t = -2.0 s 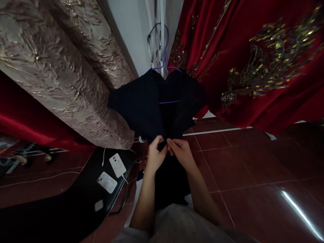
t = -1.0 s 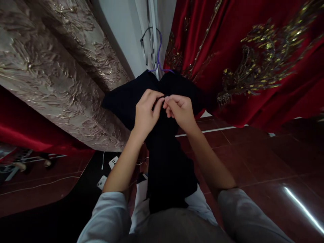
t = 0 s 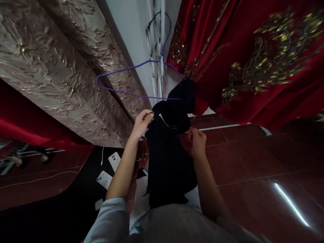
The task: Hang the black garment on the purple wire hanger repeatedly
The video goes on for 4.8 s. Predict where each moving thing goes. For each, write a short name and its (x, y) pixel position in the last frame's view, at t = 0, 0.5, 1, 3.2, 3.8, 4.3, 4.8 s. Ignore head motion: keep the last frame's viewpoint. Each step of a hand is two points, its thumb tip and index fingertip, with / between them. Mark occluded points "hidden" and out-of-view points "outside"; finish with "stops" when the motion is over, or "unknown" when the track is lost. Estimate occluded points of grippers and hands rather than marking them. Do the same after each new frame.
black garment: (170, 142) (170, 159) (167, 144) (170, 126) (171, 116) (185, 116) (165, 154)
purple wire hanger: (159, 63) (159, 63) (159, 63) (160, 60) (169, 47) (169, 27) (132, 123)
left hand: (154, 115)/(153, 115) (173, 120)/(177, 120) (131, 132)/(132, 128) (133, 75)/(132, 75) (133, 70)/(131, 75) (164, 75)/(167, 76) (113, 141)/(128, 134)
right hand: (190, 128)/(188, 133) (167, 124)/(166, 123) (172, 100)/(169, 95) unknown

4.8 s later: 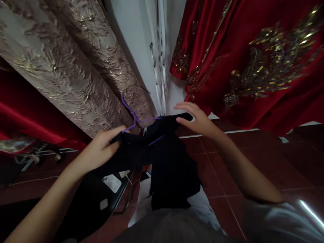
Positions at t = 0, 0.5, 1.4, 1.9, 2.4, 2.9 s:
black garment: (165, 155) (165, 127) (166, 125) (168, 125) (164, 126) (167, 123)
purple wire hanger: (136, 126) (137, 71) (156, 68) (153, 74) stops
left hand: (119, 141)/(132, 136) (118, 95)/(111, 84) (162, 119)/(166, 104) (162, 123)/(161, 120) (161, 138)/(158, 132) (165, 136)/(166, 138)
right hand: (177, 120)/(176, 112) (195, 55)/(192, 65) (213, 88)/(207, 89) (191, 114)/(201, 108) (162, 135)/(164, 144) (167, 131)/(165, 137)

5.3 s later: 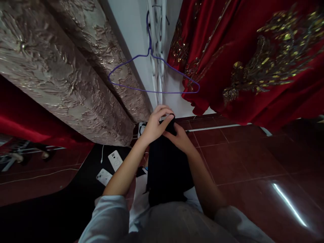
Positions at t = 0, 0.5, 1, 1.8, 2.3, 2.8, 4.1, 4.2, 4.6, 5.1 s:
black garment: (168, 159) (168, 153) (165, 146) (165, 136) (169, 118) (169, 115) (164, 136) (166, 129) (164, 118) (164, 127)
purple wire hanger: (151, 57) (151, 57) (151, 57) (161, 55) (156, 52) (158, 56) (167, 80) (179, 69) (173, 36) (164, 50)
left hand: (173, 115)/(174, 117) (147, 130)/(147, 126) (132, 136)/(129, 130) (129, 89)/(134, 79) (123, 77)/(123, 77) (121, 89)/(122, 94) unknown
right hand: (162, 132)/(162, 125) (168, 124)/(168, 121) (160, 99)/(156, 95) (180, 95)/(178, 97) (224, 57)/(214, 66) (226, 62)/(201, 71) (195, 105)/(200, 92) (202, 103)/(210, 92) (198, 80)/(212, 68) (206, 96)/(211, 76)

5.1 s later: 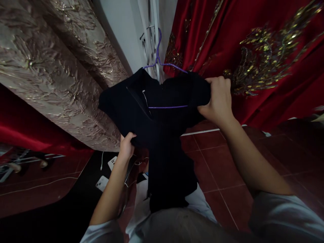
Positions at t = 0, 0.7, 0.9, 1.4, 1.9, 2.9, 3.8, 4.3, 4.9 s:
black garment: (162, 132) (160, 124) (159, 125) (161, 123) (163, 123) (167, 118) (164, 122) (171, 126) (168, 161)
purple wire hanger: (158, 63) (160, 71) stops
left hand: (134, 134)/(130, 124) (140, 141)/(138, 133) (149, 141)/(137, 131) (163, 141)/(163, 144) (165, 134)/(165, 135) (128, 106)/(129, 110) (110, 96)/(115, 95) (150, 114)/(148, 115) (177, 119)/(176, 124)
right hand: (201, 101)/(203, 83) (164, 133)/(167, 134) (161, 139)/(164, 142) (164, 136)/(165, 147) (170, 72)/(163, 94) (157, 117)/(158, 124) (150, 132)/(149, 141) (159, 132)/(159, 140) (175, 124)/(172, 119)

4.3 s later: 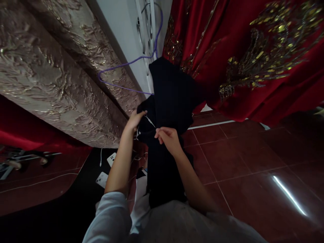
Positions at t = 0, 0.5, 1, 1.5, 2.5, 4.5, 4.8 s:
black garment: (170, 122) (167, 158) (168, 147) (161, 146) (167, 142) (165, 118) (174, 116)
purple wire hanger: (152, 57) (152, 57) (152, 57) (152, 57) (152, 57) (155, 51) (157, 38)
left hand: (147, 109)/(145, 110) (176, 113)/(175, 119) (152, 126)/(146, 134) (120, 128)/(117, 128) (123, 124)/(128, 115) (117, 80)/(119, 81) (129, 61)/(131, 57)
right hand: (157, 128)/(157, 137) (174, 119)/(170, 114) (166, 114)/(170, 112) (162, 98)/(160, 97) (180, 97)/(184, 99) unknown

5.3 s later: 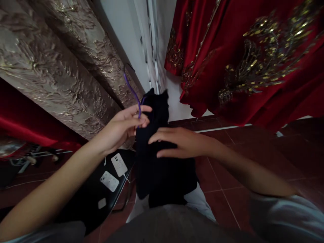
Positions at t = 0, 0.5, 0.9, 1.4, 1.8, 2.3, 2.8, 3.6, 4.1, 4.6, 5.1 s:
black garment: (159, 159) (157, 143) (158, 119) (162, 122) (159, 118) (160, 123) (161, 122) (158, 123) (162, 121) (170, 116) (168, 158)
purple wire hanger: (140, 113) (120, 95) (141, 55) (148, 60) (142, 70) stops
left hand: (144, 119)/(152, 112) (115, 101)/(113, 92) (141, 115)/(144, 100) (157, 122)/(153, 122) (162, 136)/(157, 126) (159, 141)/(154, 133) (160, 141)/(160, 137) (153, 118)/(148, 108) (118, 83)/(119, 84) (125, 111)/(129, 116) (162, 122)/(164, 123)
right hand: (161, 154)/(151, 143) (177, 82)/(182, 96) (212, 58)/(209, 74) (212, 72)/(207, 80) (163, 137)/(166, 136) (160, 140)/(163, 140) (163, 138)/(165, 143) (152, 86)/(154, 98) (155, 113)/(160, 120) (154, 122)/(157, 127) (174, 137)/(178, 127)

